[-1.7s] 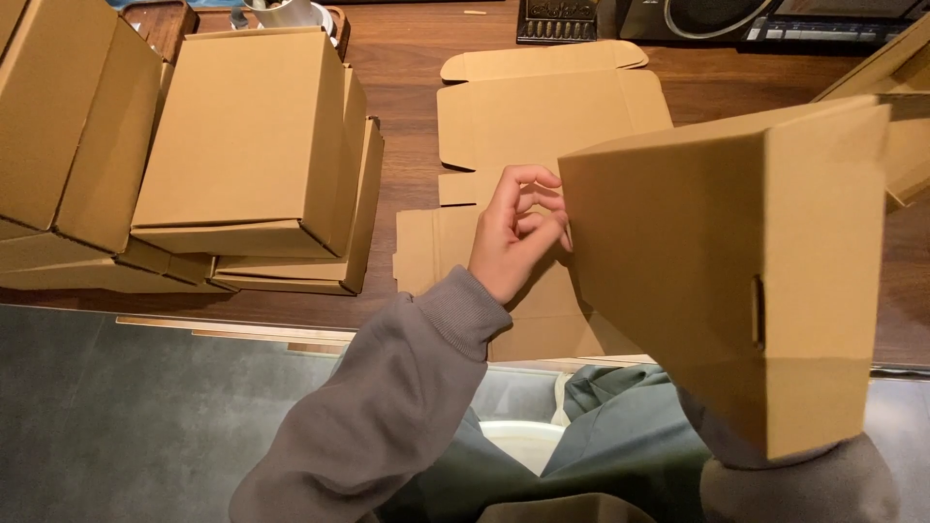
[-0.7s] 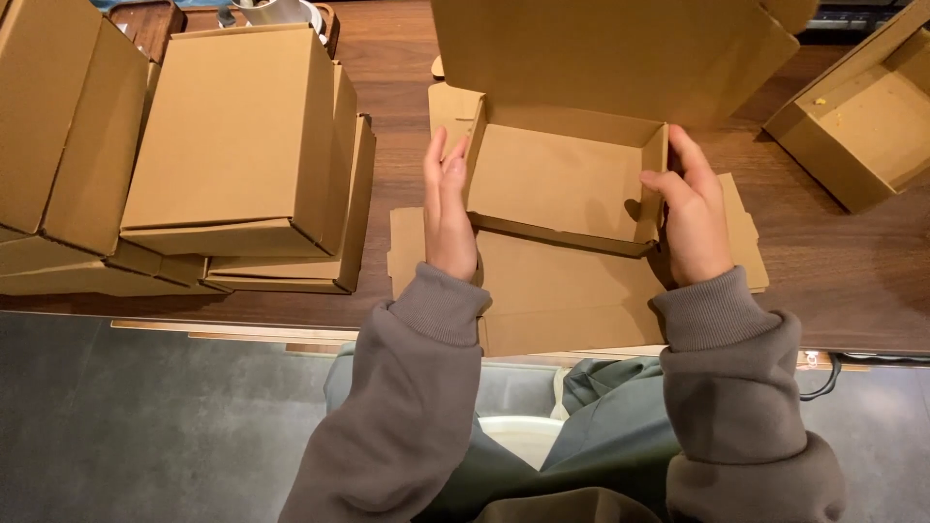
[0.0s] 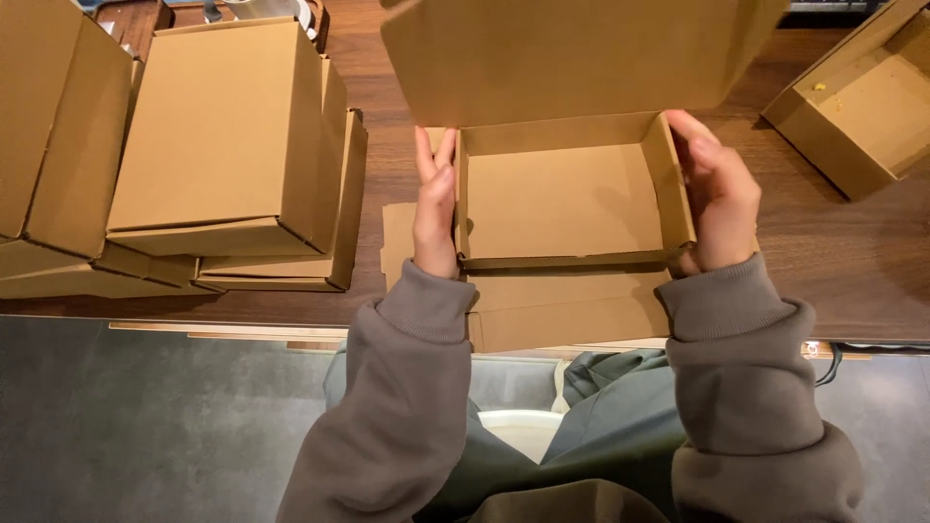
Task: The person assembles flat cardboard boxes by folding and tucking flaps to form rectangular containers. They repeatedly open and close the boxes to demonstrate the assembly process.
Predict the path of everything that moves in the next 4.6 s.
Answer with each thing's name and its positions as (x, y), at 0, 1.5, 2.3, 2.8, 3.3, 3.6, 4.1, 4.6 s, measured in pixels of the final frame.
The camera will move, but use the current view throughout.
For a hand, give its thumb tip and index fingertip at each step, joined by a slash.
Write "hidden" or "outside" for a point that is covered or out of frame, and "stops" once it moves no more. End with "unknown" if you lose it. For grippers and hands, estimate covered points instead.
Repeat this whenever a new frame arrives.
brown cardboard mailer box with hinged lid: (564, 145) (561, 201) (560, 179) (568, 174) (549, 155) (567, 142) (567, 142) (558, 136)
left hand: (454, 171)/(417, 129) (477, 163)/(441, 204) (447, 149)/(445, 154) (478, 162)/(465, 134) (447, 152)/(451, 135) (450, 159)/(468, 152) (454, 168)/(450, 147) (440, 168)/(440, 143)
right hand: (684, 151)/(658, 108) (651, 158)/(646, 161) (641, 173)/(638, 156) (640, 174)/(647, 128) (670, 147)/(657, 170) (675, 149)/(670, 167) (692, 155)/(690, 181) (692, 153)/(675, 165)

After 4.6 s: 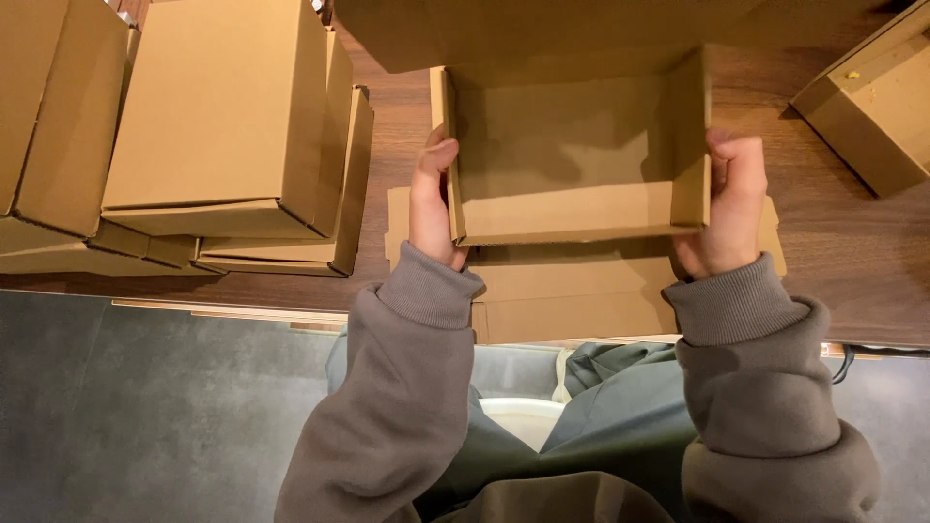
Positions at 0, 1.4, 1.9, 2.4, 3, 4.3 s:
brown cardboard mailer box with hinged lid: (574, 116) (590, 149) (589, 146) (580, 139) (589, 82) (593, 78)
left hand: (449, 147)/(449, 122) (457, 146)/(465, 136) (457, 156)/(466, 135) (454, 162)/(470, 144) (454, 148)/(460, 123) (480, 149)/(474, 109)
right hand: (716, 139)/(697, 150) (726, 128)/(711, 165) (724, 139)/(711, 156) (712, 136)/(713, 151) (714, 133)/(674, 135) (723, 116)/(679, 106)

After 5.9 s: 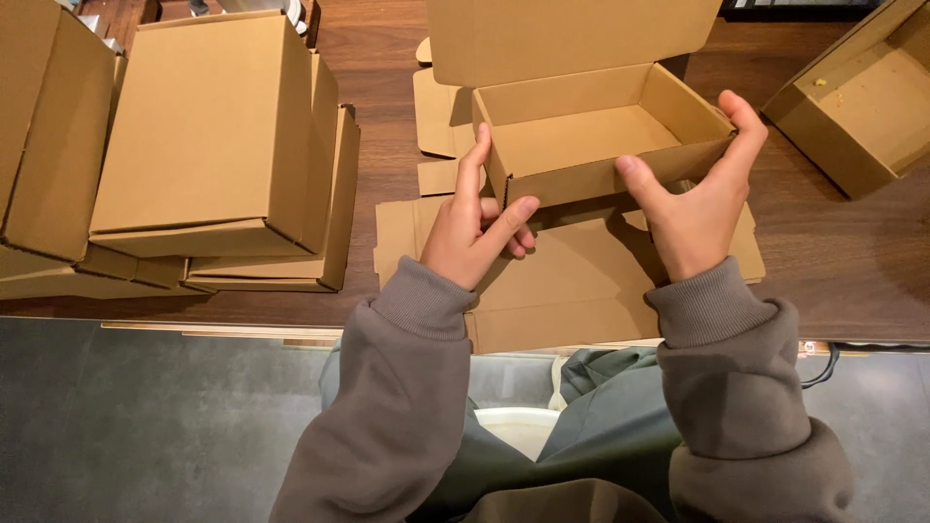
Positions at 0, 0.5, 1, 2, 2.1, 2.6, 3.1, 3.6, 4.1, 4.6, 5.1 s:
brown cardboard mailer box with hinged lid: (589, 105) (583, 101) (585, 101) (551, 119) (550, 118) (549, 124) (546, 124) (543, 136) (540, 163) (569, 215) (559, 203)
left hand: (530, 204)/(484, 125) (526, 200)/(480, 128) (530, 205)/(483, 130) (482, 194)/(455, 154) (480, 193)/(454, 154) (481, 195)/(457, 155) (477, 196)/(456, 156) (444, 181)/(448, 181) (440, 178)/(437, 190) (446, 217)/(422, 192) (395, 274)/(350, 222)
right hand: (628, 159)/(726, 97) (650, 151)/(706, 107) (638, 153)/(716, 103) (642, 171)/(644, 158) (645, 173)/(645, 160) (651, 181)/(644, 164) (654, 181)/(644, 163) (661, 175)/(648, 174) (659, 203)/(646, 205) (736, 210)/(765, 158) (683, 169)/(703, 155)

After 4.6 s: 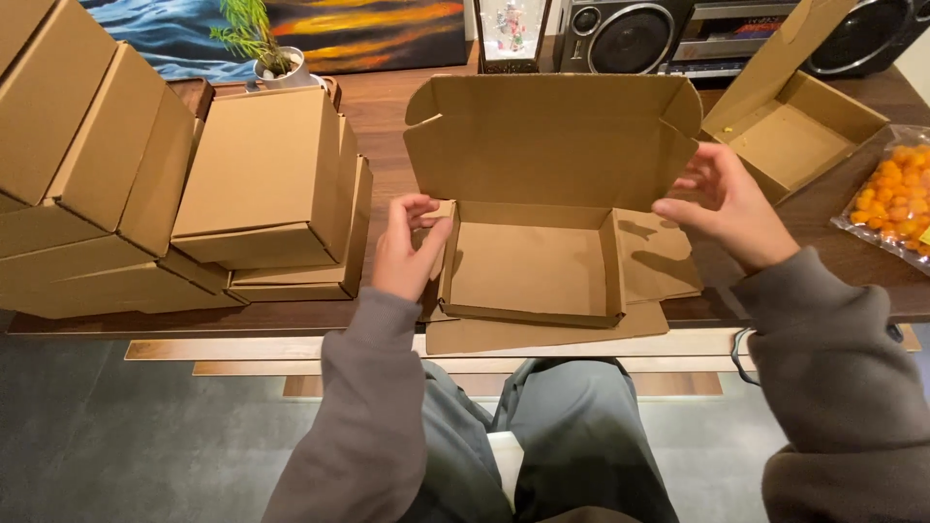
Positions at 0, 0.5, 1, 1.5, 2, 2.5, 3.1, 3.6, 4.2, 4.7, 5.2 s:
brown cardboard mailer box with hinged lid: (538, 218) (525, 199) (499, 155) (488, 188) (491, 187) (487, 201) (503, 217) (507, 222) (508, 223) (513, 246) (509, 246)
left hand: (444, 223)/(426, 207) (411, 241)/(379, 208) (472, 257)/(389, 195) (430, 173)/(384, 130) (483, 329)/(485, 307) (427, 336)/(443, 310) (430, 340)/(443, 322) (428, 349)/(432, 350) (427, 350)/(428, 355) (421, 374)/(425, 381) (417, 371)/(420, 379)
right hand: (657, 206)/(673, 171) (614, 178)/(629, 170) (552, 232)/(549, 229) (561, 358)/(536, 358) (613, 257)/(602, 237) (612, 299)/(589, 276) (603, 339)/(603, 318) (606, 340)/(609, 332) (611, 340)/(619, 335) (620, 363)/(610, 364) (613, 358)/(610, 371)

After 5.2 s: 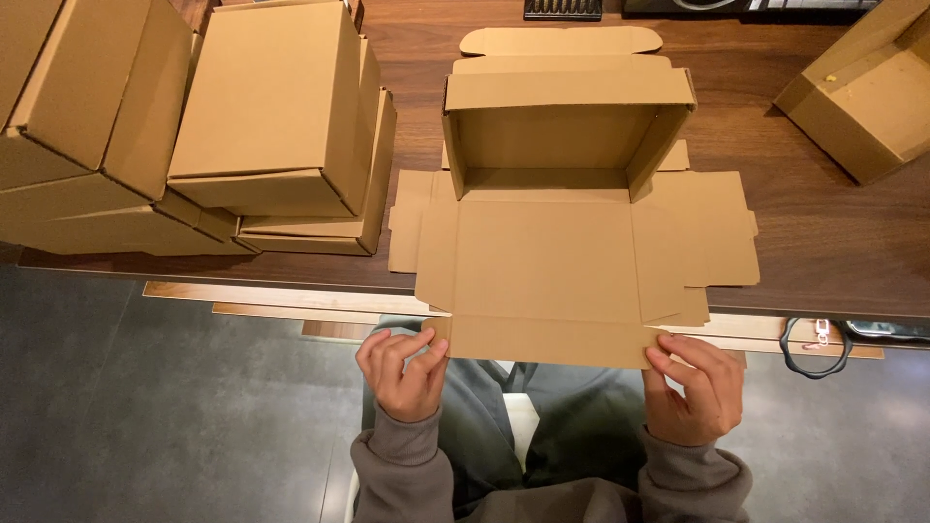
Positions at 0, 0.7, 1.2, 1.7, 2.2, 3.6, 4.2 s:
brown cardboard mailer box with hinged lid: (552, 203) (557, 205) (565, 178) (568, 125) (569, 127) (556, 155) (557, 155)
left hand: (440, 335)/(443, 344) (421, 331)/(442, 301) (433, 184)/(417, 175) (472, 122)/(454, 121) (473, 126)/(456, 128) (475, 156)/(440, 139) (479, 151)/(452, 83)
right hand: (659, 338)/(656, 354) (661, 342)/(666, 295) (739, 190)/(772, 169) (670, 115)/(679, 104) (663, 122)/(680, 115) (648, 148)/(669, 126) (646, 159)/(670, 78)

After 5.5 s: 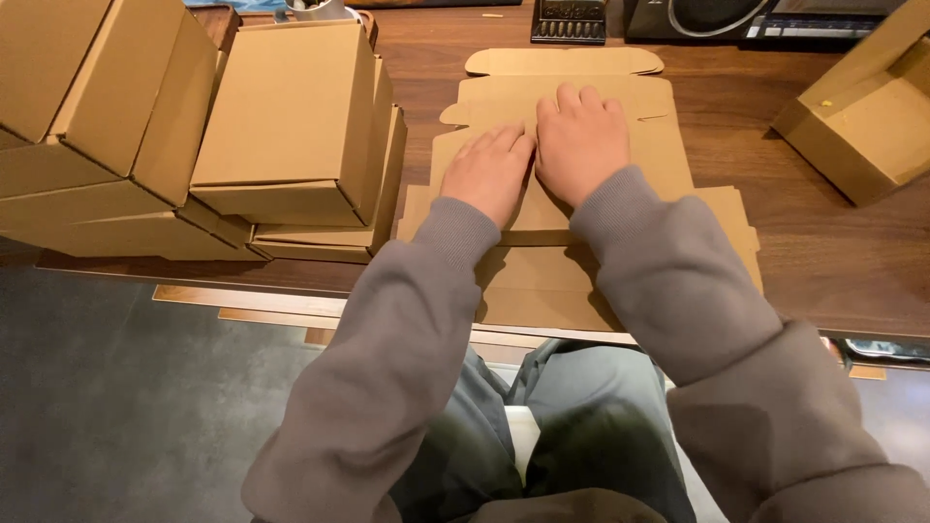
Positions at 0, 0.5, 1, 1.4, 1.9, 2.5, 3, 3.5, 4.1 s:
brown cardboard mailer box with hinged lid: (552, 174) (553, 172) (558, 169) (565, 174) (567, 181) (507, 83) (536, 152) stops
left hand: (516, 162)/(524, 153) (515, 173)/(529, 141) (573, 221)/(531, 130) (568, 256)/(541, 146) (553, 261)/(557, 179) (498, 134)/(452, 88) (520, 155)/(484, 119) (540, 169)/(552, 156) (581, 249)/(583, 153)
right hand: (551, 131)/(557, 133) (546, 96)/(542, 91) (545, 135)/(541, 94) (582, 249)/(601, 184) (660, 266)/(735, 194) (671, 180)/(748, 74) (597, 161)/(618, 114) (594, 162)/(591, 129) (614, 153)/(596, 115)

